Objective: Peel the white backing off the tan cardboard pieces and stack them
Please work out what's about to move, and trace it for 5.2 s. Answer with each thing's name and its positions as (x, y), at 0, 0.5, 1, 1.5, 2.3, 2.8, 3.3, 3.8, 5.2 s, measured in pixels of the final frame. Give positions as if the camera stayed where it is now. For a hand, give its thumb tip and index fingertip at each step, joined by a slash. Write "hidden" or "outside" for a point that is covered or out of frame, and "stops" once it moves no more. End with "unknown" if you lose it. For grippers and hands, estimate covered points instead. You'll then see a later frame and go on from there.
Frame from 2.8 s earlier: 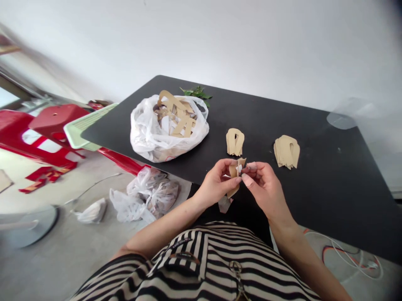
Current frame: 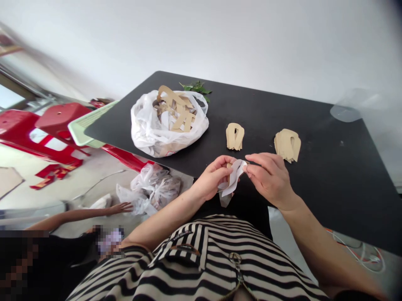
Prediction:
tan U-shaped cardboard piece: (239, 170) (235, 169) (237, 166) (249, 164) (308, 171) (287, 138) stops
tan U-shaped cardboard piece: (231, 181) (230, 182) (231, 180) (244, 173) (246, 159) (252, 156) (249, 157) (242, 160) (259, 160)
tan U-shaped cardboard piece: (227, 180) (245, 179) (247, 176) (255, 167) (256, 161) (245, 152) (237, 156) (224, 158) (215, 158)
left hand: (236, 169)/(236, 164) (235, 166)/(238, 166) (238, 169)/(238, 160) (247, 173)/(247, 172) (248, 174)/(263, 167) (252, 154)/(247, 142) (246, 158)/(242, 144) (234, 165)/(228, 146) (217, 160)/(217, 147)
right hand: (249, 170)/(244, 171) (245, 163)/(238, 155) (245, 160)/(240, 154) (261, 163)/(260, 161) (318, 165)/(316, 163) (295, 132)/(296, 129) (258, 152)/(258, 154) (244, 150)/(246, 152) (262, 151)/(263, 152)

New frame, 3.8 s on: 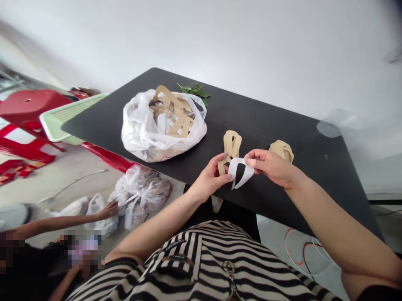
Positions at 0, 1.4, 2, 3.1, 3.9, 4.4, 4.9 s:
tan U-shaped cardboard piece: (241, 171) (258, 172) (230, 142) stops
tan U-shaped cardboard piece: (223, 167) (216, 168) (203, 157) (250, 171) (282, 153) (278, 153) (282, 158)
left hand: (234, 176)/(227, 155) (219, 171)/(217, 156) (198, 152)/(203, 147) (242, 173)/(243, 167) (284, 149)/(283, 139) (279, 151)/(278, 135) (284, 155)/(291, 130)
right hand: (244, 161)/(245, 163) (262, 164)/(262, 164) (238, 137)/(243, 133) (257, 165)/(256, 166) (289, 143)/(289, 146) (283, 147)/(286, 145) (282, 147)/(285, 147)

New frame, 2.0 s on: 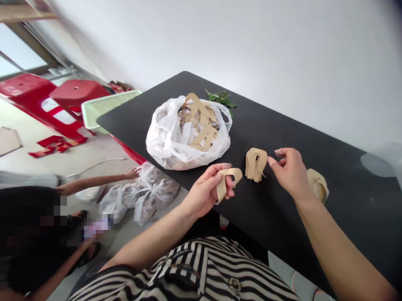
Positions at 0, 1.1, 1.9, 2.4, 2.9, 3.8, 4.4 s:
tan U-shaped cardboard piece: (227, 180) (279, 206) (316, 185) (310, 183) (314, 190) (311, 184) (312, 186)
left hand: (224, 173)/(229, 168) (271, 208)/(271, 199) (320, 183)/(320, 169) (313, 182)/(313, 163) (320, 190)/(334, 162) (313, 179)/(309, 181) (309, 183)/(308, 182)
right hand: (267, 159)/(273, 155) (290, 202)/(286, 200) (327, 176)/(325, 178) (317, 177)/(320, 176) (316, 177)/(320, 177) stops

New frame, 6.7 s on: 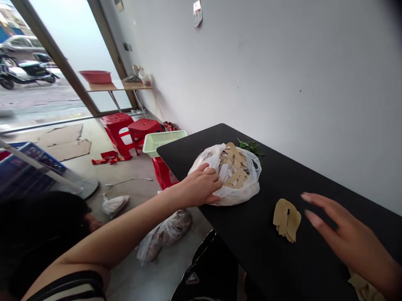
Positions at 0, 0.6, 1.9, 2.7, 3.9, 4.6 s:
bunch of tan and white cardboard pieces: (236, 176) (239, 178) (240, 174) hidden (282, 256) (266, 249)
tan U-shaped cardboard piece: hidden hidden hidden hidden (296, 217) (288, 211)
tan loop-shaped cardboard piece: hidden hidden hidden hidden (257, 226) (245, 222)
left hand: (220, 199)/(217, 189) (224, 196)/(226, 195) (220, 200)/(227, 199) (237, 184)/(247, 178) (273, 246)/(276, 236) (260, 237)/(263, 222)
right hand: (311, 217)/(304, 198) (244, 179)/(241, 169) (250, 173)/(250, 175) unknown

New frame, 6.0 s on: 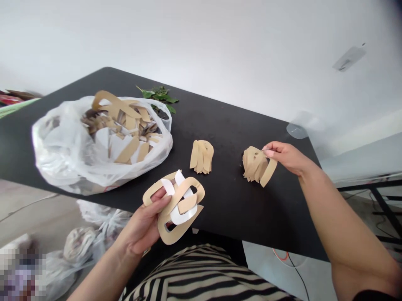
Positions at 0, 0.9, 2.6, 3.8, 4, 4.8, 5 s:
bunch of tan and white cardboard pieces: (176, 205) (175, 207) (168, 198) (154, 192) stops
tan U-shaped cardboard piece: (266, 166) (254, 169) stops
tan U-shaped cardboard piece: (188, 193) (187, 193) (217, 186) (171, 196) (167, 200) (172, 209) (174, 206)
tan loop-shaped cardboard piece: (154, 192) (152, 197) (144, 171) (129, 192) stops
left hand: (174, 198)/(174, 181) (171, 200)/(177, 182) (162, 184)/(152, 176) (159, 218)/(164, 205) (163, 217)/(167, 205) (167, 221)/(169, 214) (170, 222)/(170, 214)
right hand: (263, 152)/(262, 153) (207, 183)/(207, 179) (227, 181)/(227, 177) (189, 201)/(189, 199) (171, 212)/(171, 209) (176, 211)/(180, 206) (177, 212)/(182, 205)

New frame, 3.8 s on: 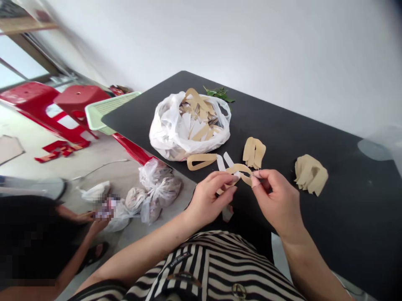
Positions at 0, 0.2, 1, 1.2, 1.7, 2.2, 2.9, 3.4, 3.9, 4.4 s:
tan U-shaped cardboard piece: (241, 171) (239, 173) (244, 181) (245, 179) (246, 180) (247, 179) (250, 179) (252, 189) (257, 185) (267, 188)
white-backed U-shaped piece: hidden hidden hidden hidden hidden hidden hidden (246, 184) (253, 178) (260, 179)
left hand: (231, 185)/(234, 177) (238, 183)/(238, 177) (244, 185)/(240, 183) (246, 187)/(241, 184) (247, 189)/(241, 185) (247, 190)/(243, 186) (248, 190)/(245, 186) (244, 183)/(239, 178) (248, 191)/(242, 184) (252, 190)/(245, 182)
right hand: (256, 180)/(255, 178) (242, 183)/(240, 181) (246, 183)/(246, 182) (247, 184)/(247, 182) (247, 186)/(247, 183) (248, 187)/(248, 185) (250, 188)/(250, 187) (255, 193)/(256, 194) (251, 197)/(254, 192) (261, 203)/(257, 201)

